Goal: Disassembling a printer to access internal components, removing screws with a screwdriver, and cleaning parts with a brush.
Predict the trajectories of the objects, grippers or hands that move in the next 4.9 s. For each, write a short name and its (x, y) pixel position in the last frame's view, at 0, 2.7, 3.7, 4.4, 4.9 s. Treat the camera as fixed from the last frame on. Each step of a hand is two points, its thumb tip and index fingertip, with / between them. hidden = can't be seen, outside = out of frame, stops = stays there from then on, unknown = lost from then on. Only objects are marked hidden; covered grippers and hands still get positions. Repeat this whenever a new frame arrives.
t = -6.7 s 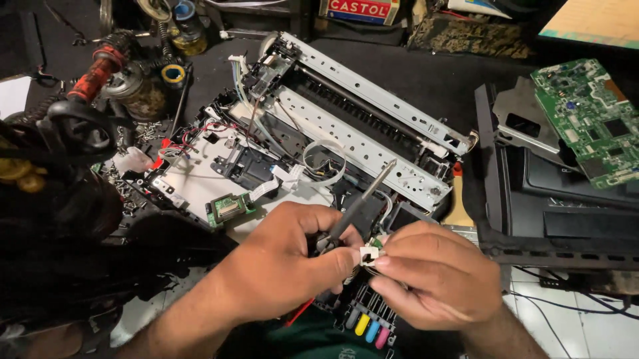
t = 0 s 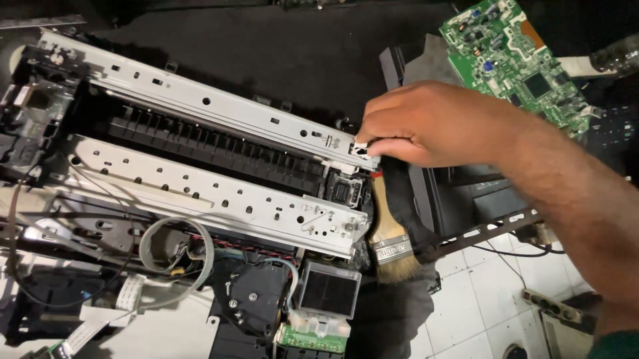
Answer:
disassembled printer chassis: (170, 244) (170, 244) (168, 253) (180, 237) (223, 208)
small white plastic sensor part: (360, 147) (359, 145) (315, 71) stops
right hand: (371, 153)/(369, 151) (369, 167)/(369, 141) outside/(352, 304) (376, 334)/(389, 253) (386, 254)/(392, 198)

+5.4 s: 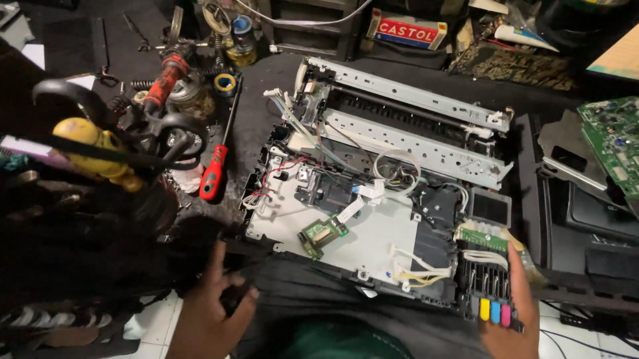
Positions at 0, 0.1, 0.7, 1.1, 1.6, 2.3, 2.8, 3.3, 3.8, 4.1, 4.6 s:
red and black multi-bit screwdriver: (233, 297) (236, 288) (234, 278) (175, 312) (257, 292) (384, 261) (386, 265) (378, 261) stops
thin brown drive belt: (349, 142) (349, 142) (349, 142) (349, 142) (349, 142) (349, 142) (349, 142) (349, 142) (349, 142) (349, 142) (315, 152)
bundle of grey ink tubes: (302, 130) (302, 130) (302, 130) (302, 130) (302, 130) (302, 130) (302, 130) (302, 130) (302, 130) (302, 130) (276, 133)
left hand: (254, 297)/(220, 241) (254, 290)/(226, 238) (246, 278)/(245, 234) (207, 311)/(218, 284) (449, 261)/(425, 260) (447, 271)/(446, 255) (431, 292)/(436, 266) (233, 228)/(231, 204) (271, 171)/(247, 122) (271, 135)/(247, 95) (250, 120)/(222, 89)
right hand: (482, 298)/(511, 240) (483, 319)/(513, 245) (479, 272)/(511, 228) (505, 309)/(548, 256) (548, 348)/(600, 306) (532, 322)/(562, 297) (543, 323)/(562, 282) unknown

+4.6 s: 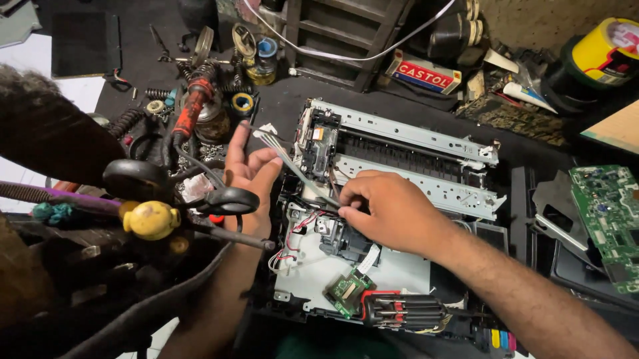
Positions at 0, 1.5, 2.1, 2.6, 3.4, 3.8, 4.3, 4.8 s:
thin brown drive belt: (337, 194) (379, 151) (400, 162) (398, 176) (404, 180) (401, 180) (398, 188) (392, 188)
black printhead carriage: (323, 148) (333, 154) (345, 159) stops
bundle of grey ink tubes: (300, 175) (320, 208) (323, 202) stops
left hand: (276, 162)/(245, 126) (302, 180)/(311, 172) (275, 158)/(263, 136) (282, 145)/(291, 136) (296, 154)/(312, 153) (297, 148)/(313, 144) (288, 126)/(313, 129) (282, 121)/(301, 118)
right hand: (346, 208)/(343, 210) (410, 156)/(393, 134) (465, 156)/(454, 143) (472, 191)/(463, 184) (481, 206)/(480, 205) (481, 209)/(477, 207) (465, 217)/(461, 215) (460, 220)/(453, 215)

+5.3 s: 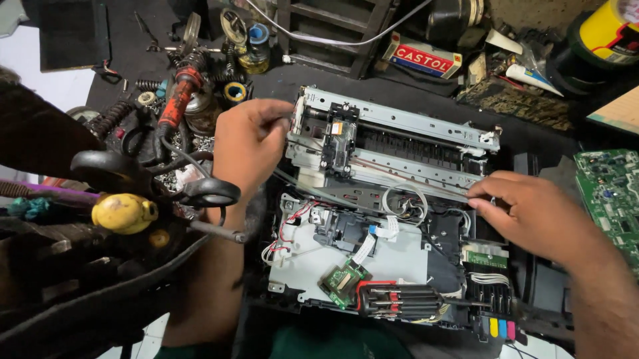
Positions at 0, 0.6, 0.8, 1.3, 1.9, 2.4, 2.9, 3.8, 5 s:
thin brown drive belt: (394, 175) (403, 166) (404, 164) (404, 165) (412, 156) (413, 158) (411, 156) (405, 164) (400, 161)
black printhead carriage: (339, 140) (354, 140) stops
left hand: (283, 121)/(293, 112) (291, 140)/(297, 145) (297, 139)/(303, 136) (307, 151)/(310, 155) (301, 162)/(305, 174) (323, 182)/(311, 166) (303, 148)/(302, 154) (303, 144)/(297, 145) (291, 139)/(282, 141)
right hand: (476, 205)/(469, 201) (480, 192)/(486, 190) (481, 175)/(488, 171) (471, 183)/(484, 180) (516, 149)/(514, 162) (518, 146)/(513, 154) (515, 158)/(519, 153) (497, 176)/(502, 180) (518, 177)/(520, 161)

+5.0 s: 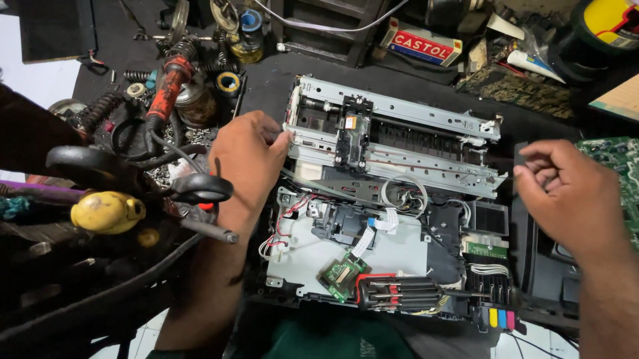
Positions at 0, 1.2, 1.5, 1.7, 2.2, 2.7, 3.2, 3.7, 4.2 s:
left hand: (287, 134)/(278, 137) (296, 143)/(281, 135) (297, 142)/(281, 137) (300, 142)/(279, 140) (296, 142)/(289, 136) (298, 143)/(291, 136) stops
right hand: (520, 172)/(522, 155) (500, 173)/(500, 178) (495, 174)/(501, 179) (491, 175)/(496, 182) (487, 181)/(497, 182) (494, 179)/(487, 181) (503, 177)/(504, 179) (498, 159)/(506, 177) (499, 154)/(503, 150)

